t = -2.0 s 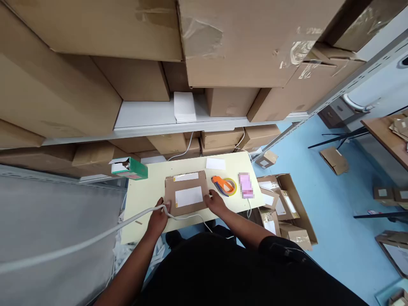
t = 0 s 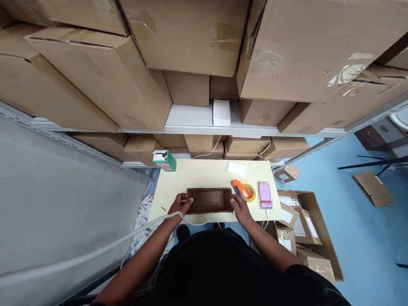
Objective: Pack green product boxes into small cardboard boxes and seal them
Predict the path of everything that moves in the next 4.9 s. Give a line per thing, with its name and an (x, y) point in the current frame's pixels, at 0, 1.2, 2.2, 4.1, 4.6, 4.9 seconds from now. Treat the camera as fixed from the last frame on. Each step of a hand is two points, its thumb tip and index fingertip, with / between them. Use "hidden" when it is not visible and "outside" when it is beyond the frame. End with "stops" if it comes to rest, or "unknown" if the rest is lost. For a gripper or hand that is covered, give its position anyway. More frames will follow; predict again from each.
small brown cardboard box with white labels: (210, 201) (162, 273) outside outside outside outside
left hand: (191, 198)/(187, 196) outside/(122, 299) unknown
right hand: (231, 200)/(229, 198) (194, 253)/(197, 233) outside outside outside outside

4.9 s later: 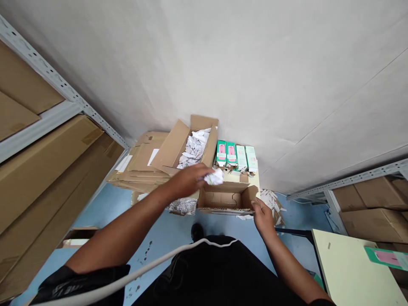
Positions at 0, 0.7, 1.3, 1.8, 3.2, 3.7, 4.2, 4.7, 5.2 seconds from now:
small brown cardboard box with white labels: (228, 199) (242, 203) (251, 198) (249, 194) hidden outside outside outside outside
green product box: (388, 258) (388, 258) (388, 258) (388, 258) (388, 258) (396, 246) (400, 236) (390, 288) (377, 281)
crumpled white paper wad: (215, 177) (236, 204) (245, 197) (242, 192) hidden (374, 278) (374, 278) hidden hidden
left hand: (204, 180)/(215, 172) (231, 183)/(231, 179) (230, 182)/(230, 176) (230, 171)/(230, 171) (407, 248)/(405, 240) outside outside outside (405, 267)/outside
right hand: (253, 201)/(250, 198) (271, 211)/(265, 207) (275, 210)/(272, 207) (274, 210)/(271, 207) unknown

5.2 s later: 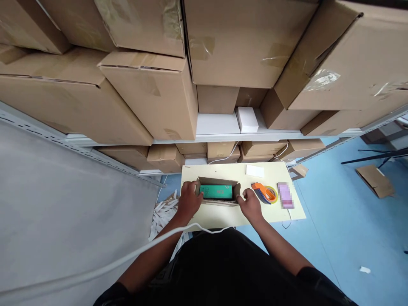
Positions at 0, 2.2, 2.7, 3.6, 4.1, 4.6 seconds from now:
small brown cardboard box with white labels: (218, 192) outside outside outside outside outside
green product box: (216, 192) outside outside outside outside outside
right hand: (238, 195)/(241, 196) outside unknown

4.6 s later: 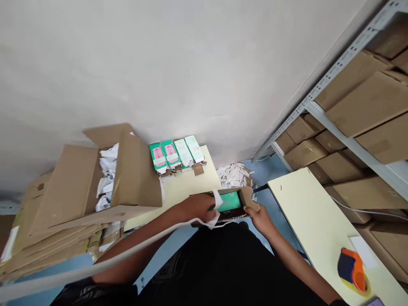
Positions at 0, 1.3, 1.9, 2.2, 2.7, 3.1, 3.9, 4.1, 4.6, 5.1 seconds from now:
small brown cardboard box with white labels: (228, 205) (336, 205) (330, 202) (332, 204) (329, 202) (331, 202) (335, 198) stops
green product box: (227, 201) (340, 206) (335, 199) (338, 200) hidden hidden hidden hidden hidden hidden
orange and blue tape dispenser: (353, 270) (353, 270) (353, 270) (353, 270) (353, 270) (345, 259) (347, 211) (343, 207) (340, 207) (338, 202)
crumpled white paper strip: (215, 208) (325, 193) (323, 191) hidden hidden hidden hidden hidden hidden hidden
left hand: (216, 213)/(216, 210) (318, 195)/(319, 188) (318, 188)/(320, 187) (325, 188)/(332, 186) (325, 191)/(322, 192) (321, 192)/(324, 196) (334, 190)/(332, 195) (342, 189)/(337, 194) (344, 190)/(334, 193) (316, 178)/(314, 181)
right hand: (245, 206)/(245, 207) (351, 227)/(343, 223) (340, 218)/(341, 223) (336, 217)/(342, 224) (347, 228)/(346, 229) (340, 257)/(344, 260) (358, 210)/(352, 219) (351, 206)/(349, 216) (348, 206)/(346, 215) (344, 201)/(348, 211)

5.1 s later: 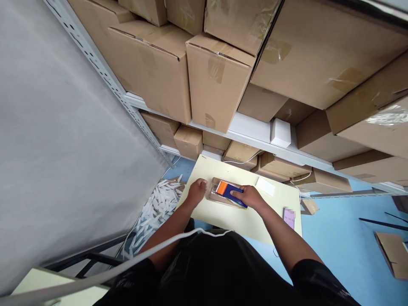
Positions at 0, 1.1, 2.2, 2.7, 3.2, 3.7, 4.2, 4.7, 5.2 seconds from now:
orange and blue tape dispenser: (231, 193) (233, 193) (231, 191) (248, 192) (276, 204) (263, 204) (271, 206) (263, 203) (266, 205)
left hand: (205, 183)/(207, 185) (199, 180)/(201, 184) (218, 203)/(221, 179) (219, 201)/(222, 179) (219, 200)/(222, 179) (220, 201)/(222, 178) (220, 196)/(222, 178) unknown
right hand: (231, 194)/(240, 199) (233, 194)/(241, 198) (229, 192)/(237, 197) (244, 191)/(255, 196) (273, 203)/(284, 208) (260, 189)/(262, 188) (271, 203)/(275, 213) (259, 205)/(262, 202) (247, 205)/(245, 197)

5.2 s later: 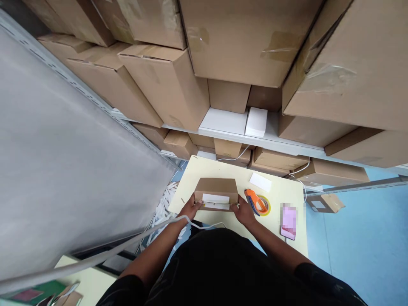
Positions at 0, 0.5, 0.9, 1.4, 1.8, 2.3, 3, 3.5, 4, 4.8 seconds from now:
small brown cardboard box with white labels: (216, 194) (213, 200) (212, 199) (212, 199) (212, 199) (212, 199) (210, 192) (211, 196) (205, 201) (212, 187)
orange and blue tape dispenser: (257, 202) (257, 202) (254, 201) (253, 202) (233, 220) (216, 244) (227, 256) (220, 250) (223, 221) (217, 231)
left hand: (202, 200)/(201, 189) (194, 215)/(194, 199) (184, 209)/(185, 201) (204, 194)/(206, 191) (227, 205)/(227, 207) (215, 218)/(213, 223) (238, 205)/(237, 201) (221, 196)/(231, 188) (191, 222)/(202, 198) (216, 208)/(207, 187)
right hand: (232, 203)/(232, 195) (240, 212)/(240, 201) (251, 206)/(256, 202) (255, 209)/(257, 205) (239, 230)/(238, 230) (220, 246)/(221, 260) (237, 242)/(228, 248) (229, 238)/(219, 240) (230, 212)/(222, 215) (227, 223)/(217, 224)

